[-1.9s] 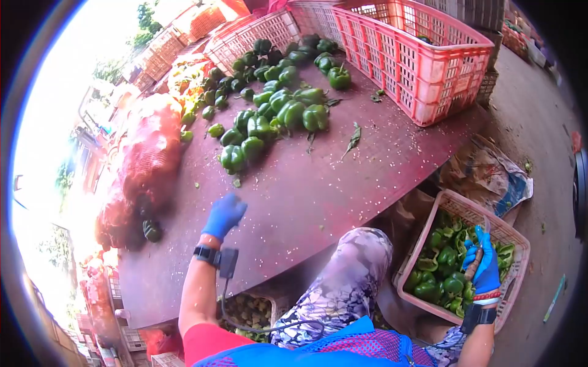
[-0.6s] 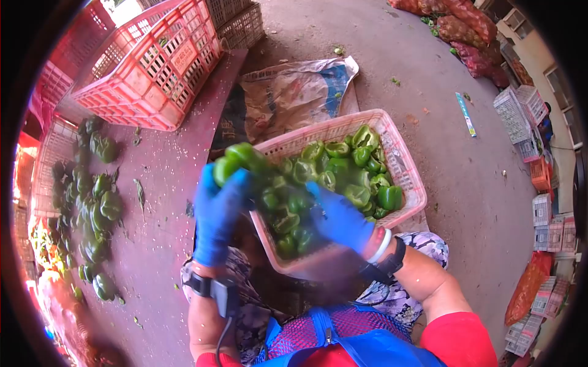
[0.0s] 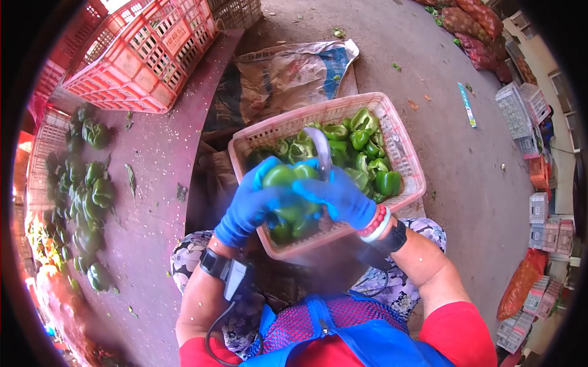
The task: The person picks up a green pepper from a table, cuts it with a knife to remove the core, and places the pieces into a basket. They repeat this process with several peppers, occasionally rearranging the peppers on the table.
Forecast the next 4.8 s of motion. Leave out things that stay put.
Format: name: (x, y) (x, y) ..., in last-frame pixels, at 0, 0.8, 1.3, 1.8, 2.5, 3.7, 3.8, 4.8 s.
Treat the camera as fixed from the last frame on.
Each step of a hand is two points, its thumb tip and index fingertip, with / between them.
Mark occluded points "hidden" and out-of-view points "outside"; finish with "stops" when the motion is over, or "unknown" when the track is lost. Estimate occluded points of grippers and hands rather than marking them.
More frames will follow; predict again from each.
curved knife: (324, 165) (348, 146) (328, 170) (320, 167) (338, 163) (292, 183) (291, 183) (288, 194)
small green pepper: (289, 183) (308, 165) (303, 173) (294, 173) hidden hidden hidden hidden
pepper leaf scraps: (130, 179) (130, 179) (130, 179) (130, 179) (130, 179) hidden hidden (122, 313)
left hand: (281, 189)/(284, 172) (300, 168)/(294, 152) (309, 174)/(298, 172) (292, 174)/(301, 169) (182, 153)/(182, 139) (130, 136)/(127, 135) (124, 151)/(119, 150) (122, 267)/(106, 260)
right hand: (300, 180)/(291, 174) (324, 156)/(319, 141) (304, 195)/(299, 169) (298, 191)/(287, 169) (335, 180)/(337, 148) (299, 198)/(293, 173) (299, 199)/(293, 174) (297, 201)/(294, 190)

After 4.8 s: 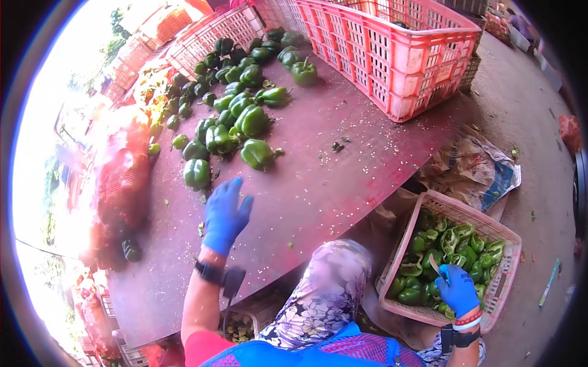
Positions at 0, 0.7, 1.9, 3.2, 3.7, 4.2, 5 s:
curved knife: (438, 271) (468, 259) (466, 265) (497, 262) (478, 270) (484, 273) (497, 268)
green bell pepper: (257, 153) (430, 224) (473, 246) (474, 238) (471, 251) (470, 280) (478, 268)
pepper leaf scraps: (202, 229) (222, 249) stops
left hand: (251, 200)/(239, 180) (417, 245)/(437, 204) (468, 259)/(468, 224) (479, 225)/(482, 213) (463, 257)/(468, 236) (473, 277)/(469, 264) (482, 258)/(474, 256)
right hand: (439, 281)/(444, 272) (462, 263)/(451, 242) (462, 270)/(495, 243) (489, 256)/(488, 247) (469, 263)/(478, 250) (473, 277)/(466, 264) (483, 266)/(484, 257)

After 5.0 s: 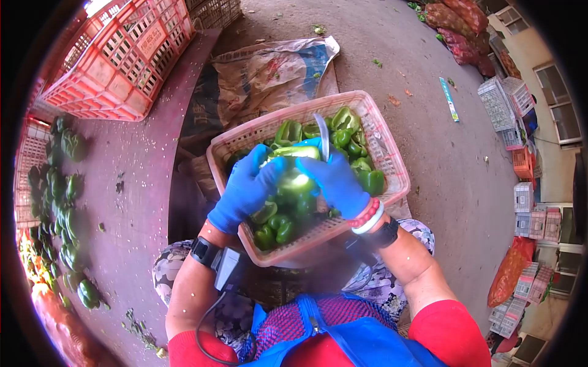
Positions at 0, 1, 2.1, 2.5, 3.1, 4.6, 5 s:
curved knife: (325, 147) (350, 140) (303, 157) (286, 161) (255, 172) (263, 202) (272, 195)
large green bell pepper: (88, 294) (88, 294) (88, 294) (87, 294) (95, 300) (240, 181) (230, 185)
pepper leaf scraps: (141, 330) (125, 332) hidden hidden hidden hidden hidden
left hand: (281, 160)/(281, 161) (137, 331)/(127, 329) outside (94, 304)/(82, 310) (86, 307)/(83, 299) (248, 208)/(208, 163) (226, 207)/(202, 168)
right hand: (300, 162)/(298, 151) (330, 121)/(320, 124) (288, 136)/(275, 140) (276, 150)/(263, 147) (247, 173)/(248, 178) (271, 201)/(261, 160) (281, 189)/(275, 154)

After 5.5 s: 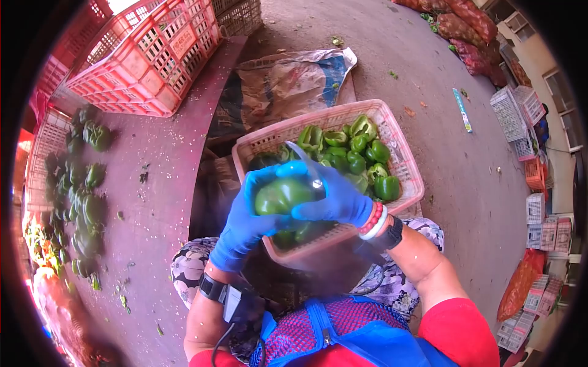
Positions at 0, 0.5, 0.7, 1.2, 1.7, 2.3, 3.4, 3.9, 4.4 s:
curved knife: (312, 174) (352, 145) (412, 134) (313, 194) (316, 198) (326, 204) (313, 213) (262, 180) (262, 165)
large green bell pepper: (285, 200) (287, 196) (245, 168) (287, 187) (296, 213) (305, 227) (292, 241) hidden hidden
green pepper half: hidden (331, 181) (385, 163) hidden hidden hidden hidden hidden hidden
pale pepper core: hidden hidden hidden hidden hidden hidden (265, 179) (208, 177) (228, 179)
left hand: (292, 221)/(278, 170) (268, 207)/(278, 162) (228, 168)/(234, 146) (276, 178)/(268, 152) (302, 205)/(285, 190) (310, 215)/(303, 204) (272, 177)/(268, 169) (186, 168)/(205, 163) (206, 165)/(231, 167)
right hand: (297, 215)/(284, 173) (359, 168)/(321, 154) (412, 153)/(367, 135) (297, 211)/(291, 207) (309, 212)/(304, 192) (314, 227)/(302, 221) (307, 237)/(298, 238) (272, 182)/(269, 167) (265, 169)/(265, 163)

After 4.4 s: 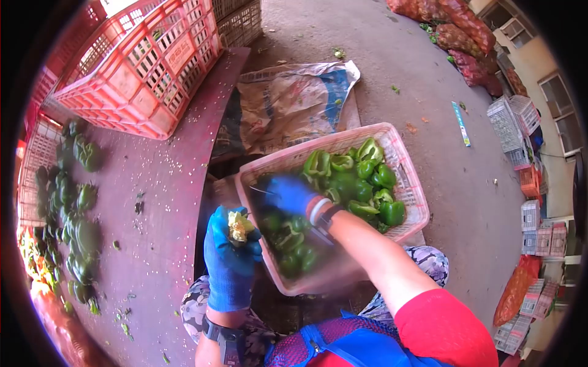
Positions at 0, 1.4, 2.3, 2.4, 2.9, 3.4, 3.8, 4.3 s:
curved knife: (266, 193) (299, 187) (310, 228) (315, 214) (333, 235) (324, 241) (312, 243) (146, 199)
pale pepper core: (240, 226) (246, 219) (244, 219) (245, 221) (206, 286) outside hidden hidden
pile of cut pepper pieces: (335, 193) (326, 211) (333, 197) (333, 192) (328, 201) stops
left hand: (214, 211)/(242, 211) (223, 206)/(250, 198) (212, 205)/(254, 188) (212, 205)/(259, 193) (192, 277)/(236, 254) outside outside (170, 215)/(171, 222)
right hand: (269, 198)/(269, 190) (302, 202)/(304, 193) (319, 243)/(307, 222) (319, 233)/(314, 216) (323, 228)/(320, 234) (314, 235)/(312, 238) (317, 242)/(298, 230) (322, 250)/(313, 232)

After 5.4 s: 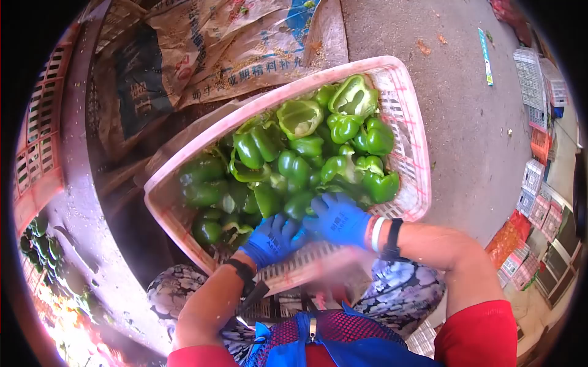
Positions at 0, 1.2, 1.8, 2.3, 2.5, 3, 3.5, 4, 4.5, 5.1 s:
pile of cut pepper pieces: (289, 165) (284, 172) (296, 178) (302, 175) (305, 171) (287, 172) (288, 178) (290, 173) (293, 170) (295, 173)
left hand: (292, 242)/(303, 233) (308, 243)/(300, 220) (325, 155)/(310, 117) (326, 154)/(311, 114) (325, 165)/(307, 122) (324, 237)/(317, 195) (325, 237)/(316, 192) (315, 241)/(299, 197) (287, 253)/(284, 217) (251, 238)/(217, 216)
right hand: (320, 231)/(309, 222) (328, 144)/(342, 104) (329, 130)/(341, 112) (351, 106)/(364, 79) (353, 110)/(364, 89) (347, 117)/(359, 86) (339, 97)/(349, 85) (345, 120)/(354, 97) (299, 213)/(293, 182) (264, 238)/(260, 221)

